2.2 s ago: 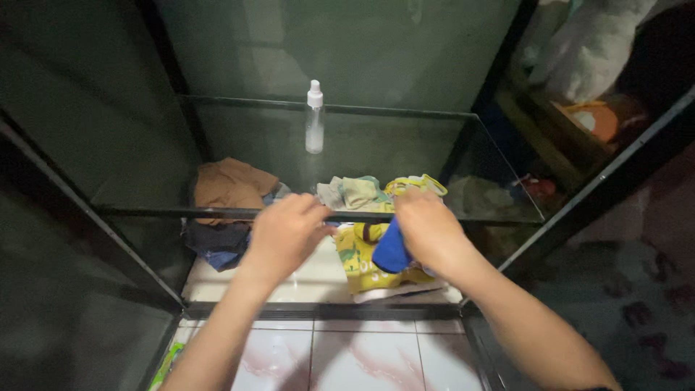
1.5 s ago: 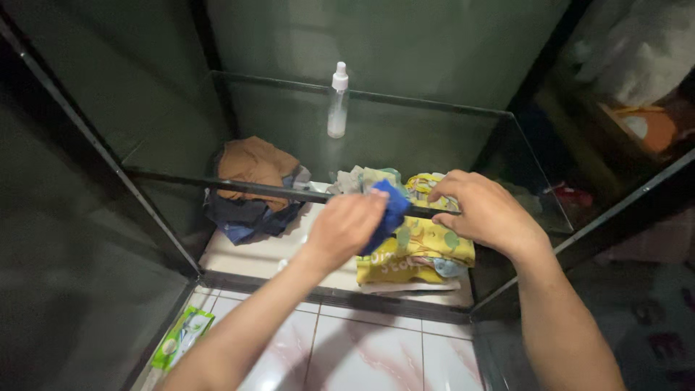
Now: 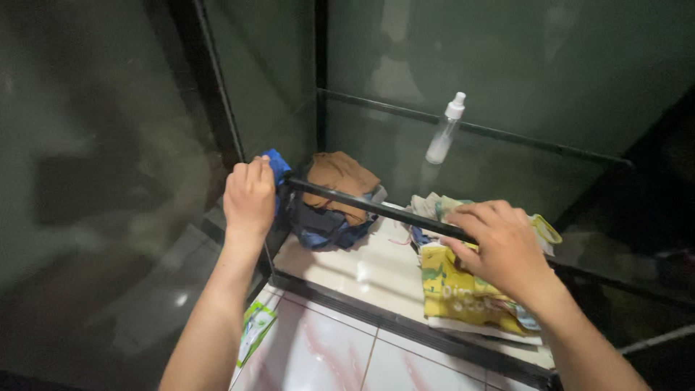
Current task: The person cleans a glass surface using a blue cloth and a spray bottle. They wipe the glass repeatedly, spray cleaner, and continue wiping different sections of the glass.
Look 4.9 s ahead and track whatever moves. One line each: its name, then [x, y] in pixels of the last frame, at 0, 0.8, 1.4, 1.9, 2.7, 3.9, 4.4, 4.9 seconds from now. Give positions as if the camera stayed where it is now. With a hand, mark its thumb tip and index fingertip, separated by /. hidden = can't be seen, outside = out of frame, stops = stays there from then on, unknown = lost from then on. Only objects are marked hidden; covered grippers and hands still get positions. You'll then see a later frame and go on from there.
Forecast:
blue cloth: [276, 174] [500, 243] [578, 273] [589, 270] [462, 236] [359, 199] [407, 210] [296, 171]
left hand: [267, 169]/[265, 164] [486, 249]/[505, 221] [562, 276]/[587, 258] [554, 285]/[596, 262] [449, 232]/[468, 209] [353, 196]/[362, 176] [392, 215]/[406, 190] [292, 165]/[293, 154]
right hand: [447, 242]/[452, 218] [620, 204]/[615, 192] outside outside [544, 237]/[550, 213] [525, 252]/[529, 247] [527, 245]/[527, 242] [530, 243]/[532, 243]

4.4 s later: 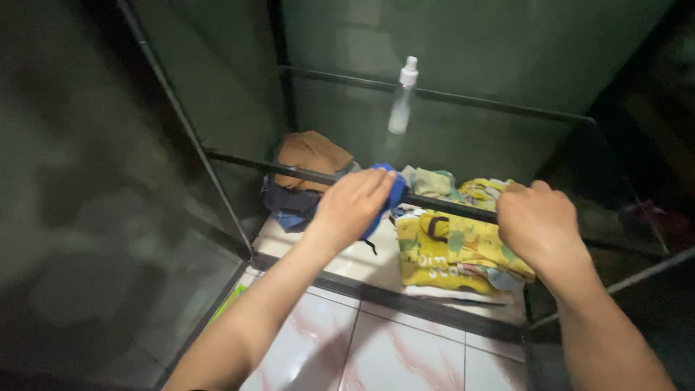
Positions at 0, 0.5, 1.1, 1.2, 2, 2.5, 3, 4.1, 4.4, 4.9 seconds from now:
blue cloth: [390, 192] [275, 161] [408, 190] [382, 184] [245, 144] [336, 170] [490, 213] [599, 227] [566, 231] [586, 226]
left hand: [376, 199]/[387, 173] [271, 155]/[271, 143] [392, 201]/[404, 179] [372, 194]/[381, 174] [243, 149]/[239, 134] [333, 175]/[335, 159] [478, 217]/[486, 200] [603, 264]/[610, 244] [547, 238]/[558, 224] [591, 264]/[594, 246]
right hand: [514, 219]/[515, 216] [517, 217]/[519, 217] [514, 216]/[515, 213] [514, 216]/[514, 213] [514, 217]/[518, 215] [510, 221]/[515, 216] [517, 220]/[510, 215] [624, 175]/[637, 160] [630, 176]/[648, 159] [603, 186]/[618, 169]

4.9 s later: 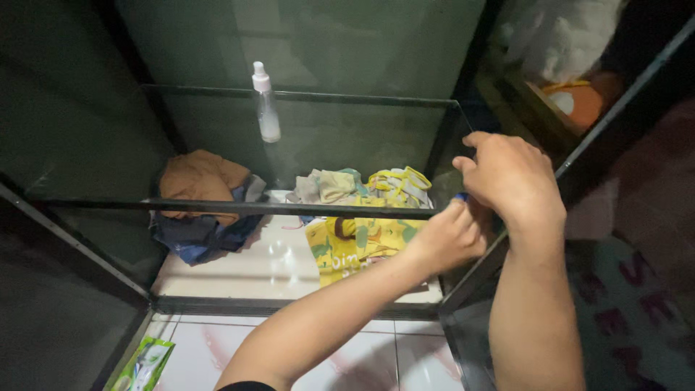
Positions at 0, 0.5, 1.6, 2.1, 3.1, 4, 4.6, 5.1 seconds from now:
blue cloth: [462, 199] [327, 201] [102, 203] [298, 197] [83, 189] [398, 190] [471, 183] [431, 198]
left hand: [472, 232]/[471, 215] [320, 208]/[323, 192] [105, 206]/[96, 184] [288, 207]/[287, 182] [84, 202]/[69, 175] [386, 194]/[390, 175] [481, 207]/[493, 180] [417, 211]/[442, 185]
right hand: [460, 162]/[472, 142] [405, 186]/[408, 166] [359, 215]/[361, 198] [367, 203]/[366, 192] [341, 207]/[341, 189] [495, 136]/[490, 124] [490, 126]/[495, 110] [477, 131]/[488, 109]

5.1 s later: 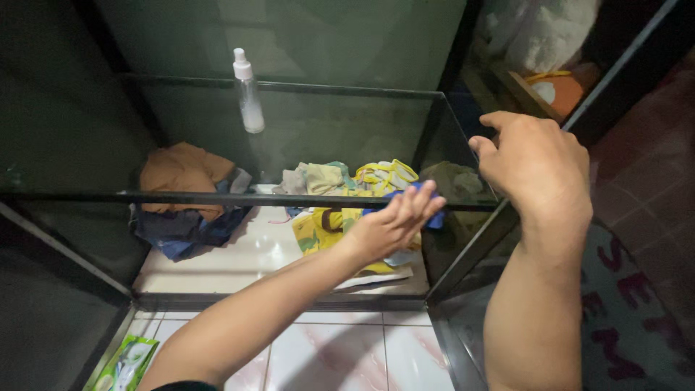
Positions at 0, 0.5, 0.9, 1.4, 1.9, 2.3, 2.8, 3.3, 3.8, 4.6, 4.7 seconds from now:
blue cloth: [427, 209] [281, 200] [150, 200] [50, 195] [107, 208] [207, 213] [47, 186] [274, 193] [446, 187] [467, 188] [477, 195]
left hand: [412, 221]/[437, 196] [263, 206]/[274, 180] [135, 204]/[134, 175] [36, 204]/[16, 179] [95, 210]/[74, 181] [192, 213]/[187, 182] [40, 196]/[34, 176] [268, 200]/[269, 177] [437, 205]/[437, 197] [455, 210]/[455, 201] [458, 214]/[464, 202]
right hand: [474, 142]/[485, 118] [388, 175]/[390, 155] [329, 200]/[328, 183] [315, 211]/[319, 189] [316, 213]/[321, 191] [317, 215]/[321, 190] [329, 210]/[332, 183] [424, 137]/[424, 111] [506, 108]/[515, 83] [510, 101]/[525, 80] [516, 100]/[532, 77]

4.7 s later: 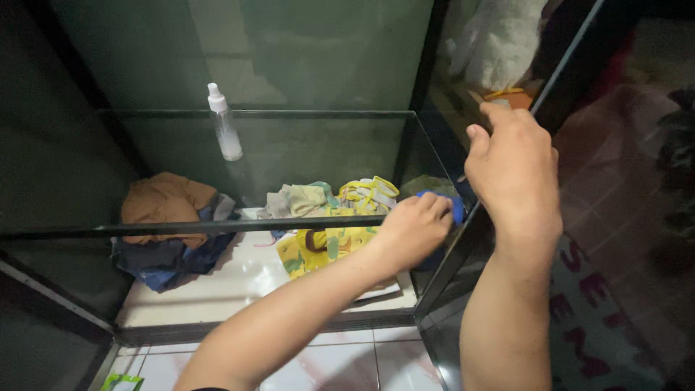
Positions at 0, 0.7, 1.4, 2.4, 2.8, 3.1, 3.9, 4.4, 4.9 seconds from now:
blue cloth: [453, 209] [412, 212] [147, 233] [110, 233] [129, 232] [119, 234] [135, 245] [79, 265] outside
clear spray bottle with white nozzle: [225, 124] [225, 124] [225, 124] [225, 124] [230, 114] [85, 128] [108, 192] [47, 215] outside
left hand: [438, 227]/[442, 216] [397, 227]/[413, 205] [142, 230]/[143, 211] [93, 234]/[95, 228] [112, 230]/[114, 224] [105, 232]/[105, 228] [117, 246]/[114, 223] [73, 265]/[42, 242] outside
right hand: [473, 125]/[485, 103] [536, 106]/[600, 44] [409, 122]/[431, 65] [244, 143]/[259, 94] [238, 123]/[256, 79] [125, 136]/[131, 56] [134, 205]/[119, 123] [75, 233]/[41, 160] outside

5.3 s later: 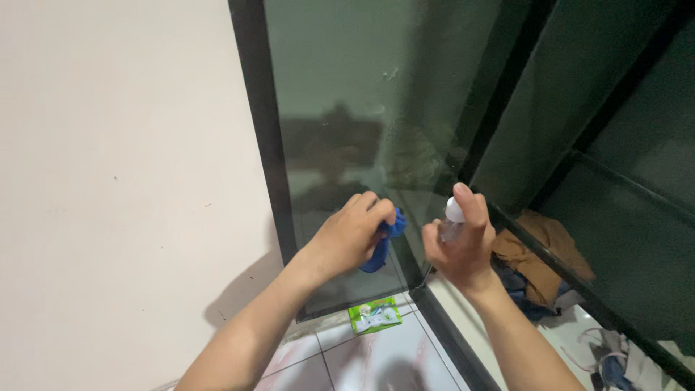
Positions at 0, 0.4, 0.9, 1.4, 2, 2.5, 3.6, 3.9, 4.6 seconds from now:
blue cloth: [386, 234] [388, 186] [389, 173] [397, 221] [473, 76] [402, 150] [344, 234] [338, 221] [383, 234]
clear spray bottle with white nozzle: [453, 222] [477, 223] [486, 231] [492, 227] [508, 218] [494, 217] [386, 225] [412, 235] [468, 225]
left hand: [380, 234]/[389, 219] [401, 203]/[408, 194] [397, 205]/[405, 172] [385, 255]/[393, 244] [440, 144]/[464, 108] [390, 205]/[407, 174] [345, 265]/[355, 242] [345, 254]/[351, 230] [368, 261]/[396, 236]
right hand: [440, 216]/[462, 192] [462, 215]/[496, 192] [471, 227]/[501, 197] [473, 227]/[506, 193] [482, 215]/[532, 183] [473, 219]/[510, 183] [378, 215]/[388, 196] [404, 231]/[415, 208] [458, 220]/[481, 195]

